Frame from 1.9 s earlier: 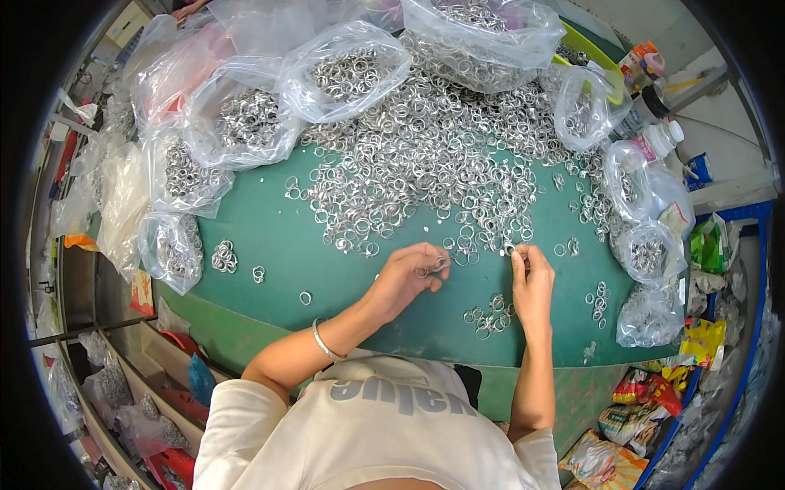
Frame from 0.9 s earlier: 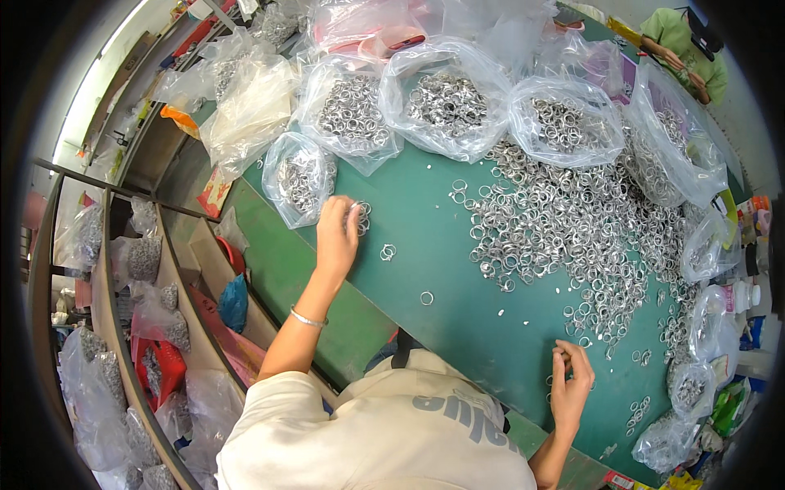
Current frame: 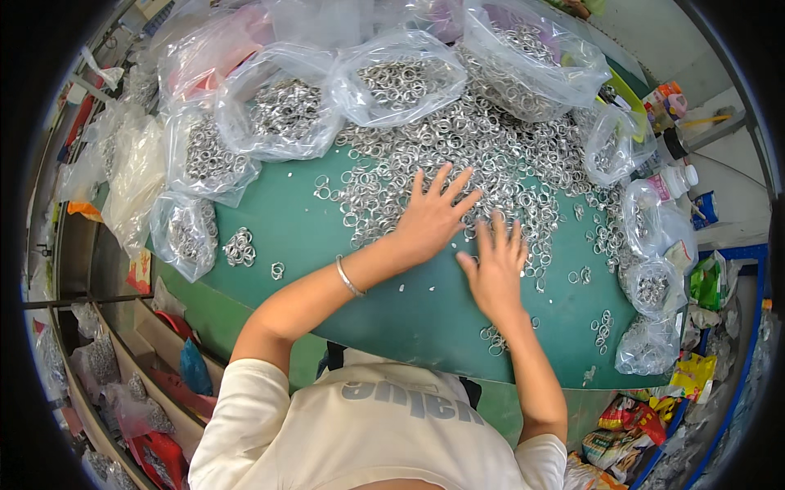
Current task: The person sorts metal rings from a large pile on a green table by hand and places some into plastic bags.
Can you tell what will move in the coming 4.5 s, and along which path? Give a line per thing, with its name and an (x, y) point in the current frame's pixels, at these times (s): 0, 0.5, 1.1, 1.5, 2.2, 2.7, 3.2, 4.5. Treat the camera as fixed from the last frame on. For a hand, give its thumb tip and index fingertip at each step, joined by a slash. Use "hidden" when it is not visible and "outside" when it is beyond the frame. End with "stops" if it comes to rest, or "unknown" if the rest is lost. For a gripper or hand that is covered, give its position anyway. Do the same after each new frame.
silver metal ring: hidden (503, 262) (471, 289) (451, 307) (444, 294) (446, 292) (457, 317) hidden
left hand: (458, 224)/(474, 191) (428, 226)/(442, 202) (420, 287)/(425, 266) (406, 267)/(417, 243) (439, 306)/(449, 289) (440, 305)/(456, 280) (444, 325)/(459, 309) (444, 323)/(462, 309)
right hand: (462, 257)/(485, 223) (496, 279)/(502, 264) (470, 297)/(477, 292) (476, 279)/(480, 272) (469, 277)/(476, 270) (467, 290)/(472, 281) (491, 271)/(493, 253) (522, 250)/(528, 248)

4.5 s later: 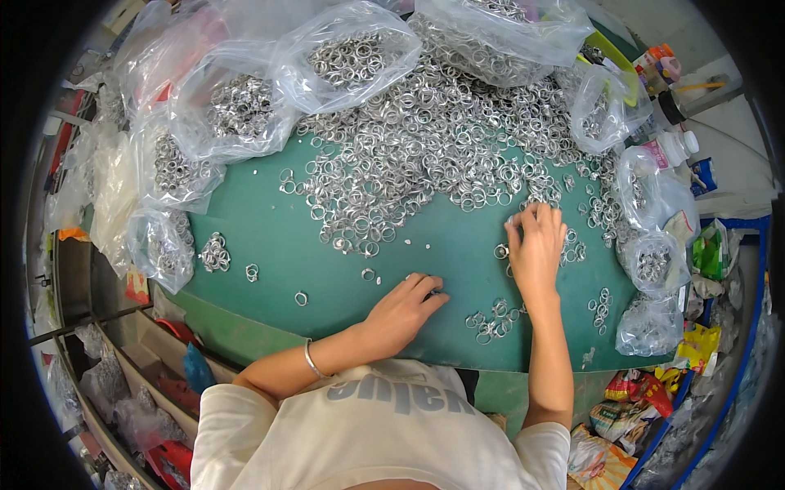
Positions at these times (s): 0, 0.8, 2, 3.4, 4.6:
left hand: (428, 312)/(445, 297) (446, 214)/(450, 204) (420, 164)/(425, 153) (433, 165)/(446, 152) (441, 300)/(450, 291)
right hand: (507, 228)/(513, 225) (507, 204)/(514, 189) (483, 243)/(485, 232) (488, 257)/(487, 237) (475, 208)/(482, 180)

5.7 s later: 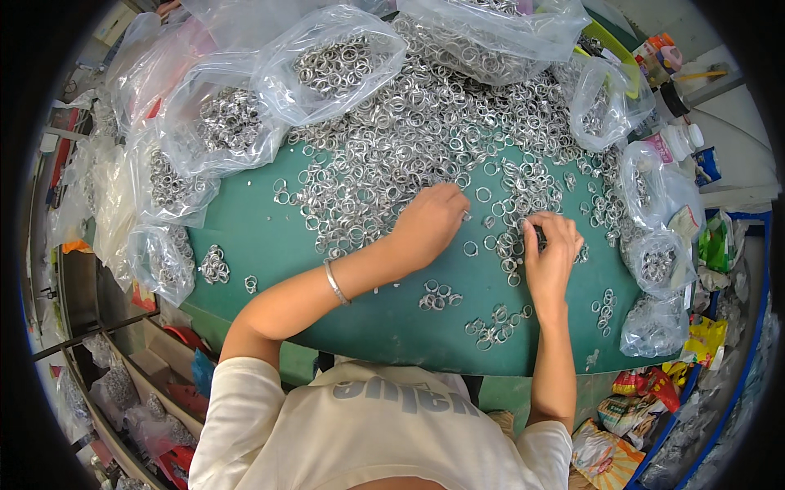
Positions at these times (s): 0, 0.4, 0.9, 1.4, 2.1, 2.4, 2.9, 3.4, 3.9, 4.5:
silver metal ring: (488, 222) (484, 217) (471, 256) hidden hidden hidden hidden hidden hidden hidden
silver metal ring: hidden hidden hidden hidden hidden hidden hidden (450, 214) (445, 248) hidden
left hand: (458, 217)/(464, 210) (451, 208)/(464, 193) (444, 315)/(458, 283) (377, 263)/(378, 239) (372, 239)/(368, 212) (362, 230)/(360, 206) (340, 202)/(346, 187) (415, 224)/(422, 209) (407, 235)/(414, 218) (427, 301)/(438, 276)
right hand: (524, 226)/(529, 222) (485, 223)/(492, 208) (467, 271)/(468, 257) (467, 229)/(465, 216) (396, 230)/(386, 196) (436, 205)/(429, 182) (505, 185)/(514, 166) (456, 206)/(462, 202) (452, 247)/(455, 242) (483, 225)/(484, 211)

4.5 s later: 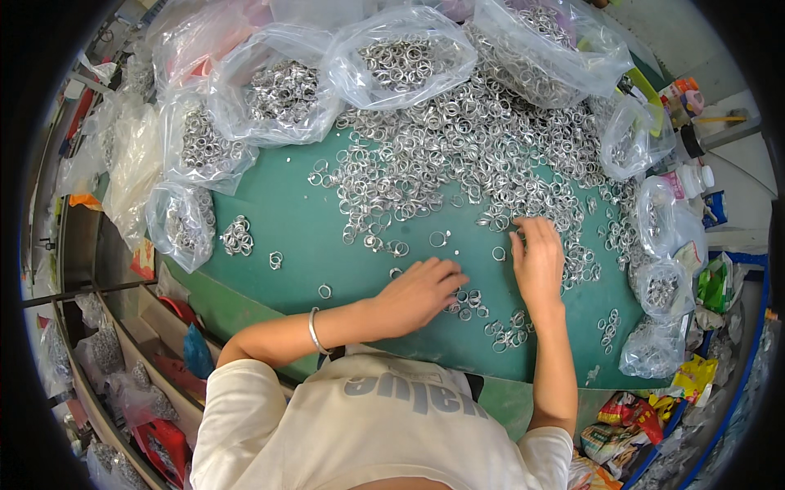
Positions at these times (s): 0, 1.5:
left hand: (451, 300)/(466, 277) (456, 327)/(472, 305)
right hand: (512, 235)/(515, 222) (495, 307)/(497, 295)

